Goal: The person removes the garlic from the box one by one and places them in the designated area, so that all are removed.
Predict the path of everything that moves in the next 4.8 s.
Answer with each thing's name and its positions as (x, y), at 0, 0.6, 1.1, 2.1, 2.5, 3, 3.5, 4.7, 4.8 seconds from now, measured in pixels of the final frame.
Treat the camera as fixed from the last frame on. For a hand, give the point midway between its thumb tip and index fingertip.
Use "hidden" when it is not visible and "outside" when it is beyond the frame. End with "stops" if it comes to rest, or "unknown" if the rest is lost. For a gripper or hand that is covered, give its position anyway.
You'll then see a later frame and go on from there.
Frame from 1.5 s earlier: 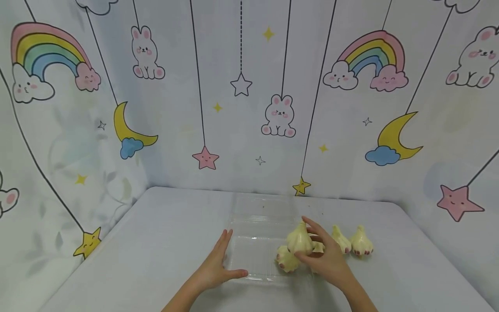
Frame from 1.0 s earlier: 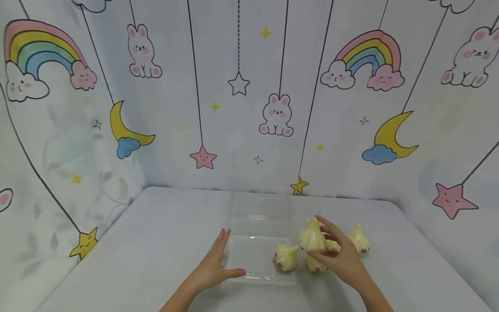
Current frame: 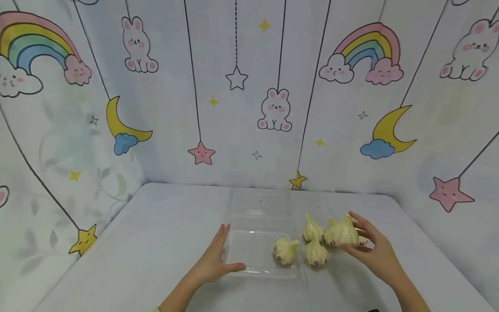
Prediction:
cream garlic bulb: (345, 234) (348, 242) (344, 251) (340, 254) stops
right hand: (348, 229) (349, 237) (344, 248) (343, 247) (343, 244) (338, 242) (317, 240) (281, 239) (280, 238)

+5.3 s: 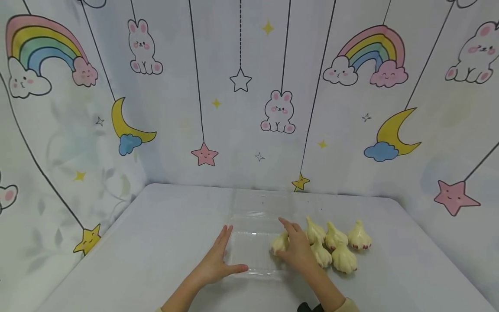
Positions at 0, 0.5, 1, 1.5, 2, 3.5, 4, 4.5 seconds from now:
cream garlic bulb: (280, 245) (275, 243) (274, 238) (279, 237) (288, 235) (330, 236) (345, 234) (359, 235)
right hand: (280, 236) (277, 236) (276, 235) (280, 233) (291, 232) (333, 232) (350, 229) (364, 230)

